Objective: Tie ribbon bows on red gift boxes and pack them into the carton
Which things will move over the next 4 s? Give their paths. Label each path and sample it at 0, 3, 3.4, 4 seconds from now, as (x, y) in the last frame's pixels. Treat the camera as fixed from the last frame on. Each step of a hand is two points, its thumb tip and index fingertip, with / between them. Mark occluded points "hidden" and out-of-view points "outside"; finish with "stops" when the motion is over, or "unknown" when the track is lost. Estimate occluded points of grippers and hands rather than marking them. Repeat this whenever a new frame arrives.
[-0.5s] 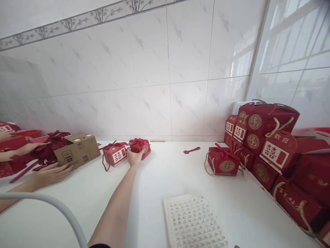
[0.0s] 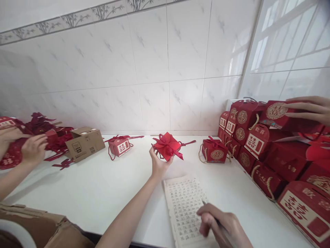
red gift box with ribbon bow: (167, 147) outside outside hidden

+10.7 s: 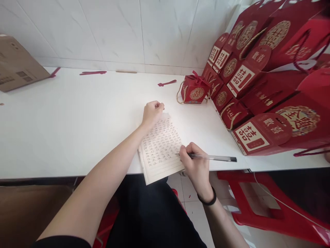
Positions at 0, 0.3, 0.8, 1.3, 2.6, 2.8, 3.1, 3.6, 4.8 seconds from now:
red gift box with gold emblem and ribbon: (195, 90) (195, 90) (195, 90) (195, 90) (156, 95) (153, 92) (152, 93) (143, 92) (157, 99)
clear pen with black cap: (209, 157) (206, 155) (207, 153) (215, 150) (160, 109) (171, 104) (174, 99) (199, 91) hidden
left hand: (163, 106)/(164, 111) (164, 107)/(165, 112) (165, 107)/(165, 114) (165, 107)/(165, 114) (157, 103)/(142, 81) (155, 101)/(139, 80) (155, 102)/(139, 81) (144, 94)/(128, 81) (147, 90)/(145, 89)
right hand: (182, 147)/(191, 160) (182, 148)/(192, 158) (182, 149)/(192, 157) (188, 144)/(196, 156) (155, 105)/(162, 98) (160, 96)/(170, 94) (168, 86)/(174, 92) (198, 85)/(200, 90) (163, 95)/(164, 86)

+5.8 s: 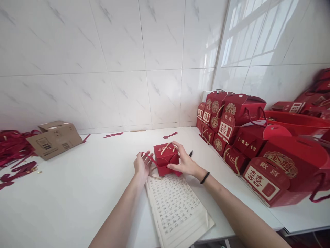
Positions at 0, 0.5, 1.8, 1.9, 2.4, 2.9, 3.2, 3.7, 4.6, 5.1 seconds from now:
red gift box with gold emblem and ribbon: (167, 159) (166, 159) (159, 151) (159, 148) (161, 158) stops
left hand: (143, 153)/(143, 154) (150, 148)/(148, 148) (149, 147)/(148, 151) (148, 146)/(146, 153) (141, 144)/(140, 150) (126, 137)/(130, 138) (151, 121)/(153, 116) (145, 115)/(148, 110) (150, 151)/(151, 152) (148, 151)/(143, 151)
right hand: (168, 164)/(171, 142) (173, 161)/(183, 170) unknown

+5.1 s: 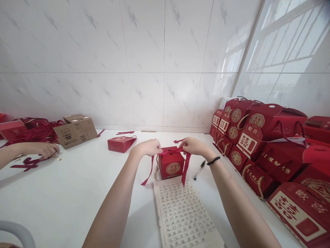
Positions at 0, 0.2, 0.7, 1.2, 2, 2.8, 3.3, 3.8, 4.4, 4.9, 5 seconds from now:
red gift box with gold emblem and ribbon: (171, 163) (170, 162) (168, 162) (168, 162) (167, 161) (171, 158) (183, 173) (190, 222) (187, 225) stops
left hand: (160, 154)/(155, 154) (154, 157)/(152, 155) (146, 160)/(148, 159) (140, 161)/(142, 157) (164, 153)/(154, 157) (165, 153)/(156, 152) (170, 163)/(156, 166) (174, 206)/(158, 214) (169, 205)/(164, 222) (167, 210)/(162, 228) (167, 209)/(163, 227)
right hand: (187, 150)/(181, 154) (191, 151)/(186, 155) (198, 152)/(195, 154) (203, 154)/(201, 155) (173, 153)/(179, 157) (178, 150)/(181, 153) (195, 168)/(203, 170) (202, 207)/(216, 214) (201, 197)/(208, 213) (206, 204)/(214, 218) (206, 203)/(213, 218)

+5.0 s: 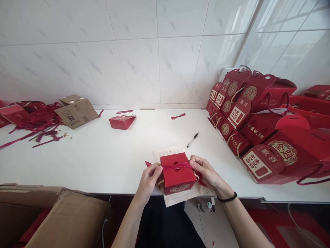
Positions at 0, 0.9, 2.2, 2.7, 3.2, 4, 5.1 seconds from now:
red gift box with gold emblem and ribbon: (177, 173) (178, 163) (176, 167) (177, 167) (178, 167) (178, 166) (178, 164)
left hand: (163, 165)/(160, 175) (168, 158)/(163, 169) (174, 148)/(173, 150) (174, 164)/(175, 166) (174, 156)/(176, 166) (172, 155)/(178, 166) (165, 166)/(168, 166)
right hand: (190, 160)/(195, 169) (185, 156)/(180, 160) (177, 160)/(183, 155) (178, 157)/(182, 157) (182, 158)/(180, 159) (182, 155)/(181, 157) (194, 159)/(193, 160)

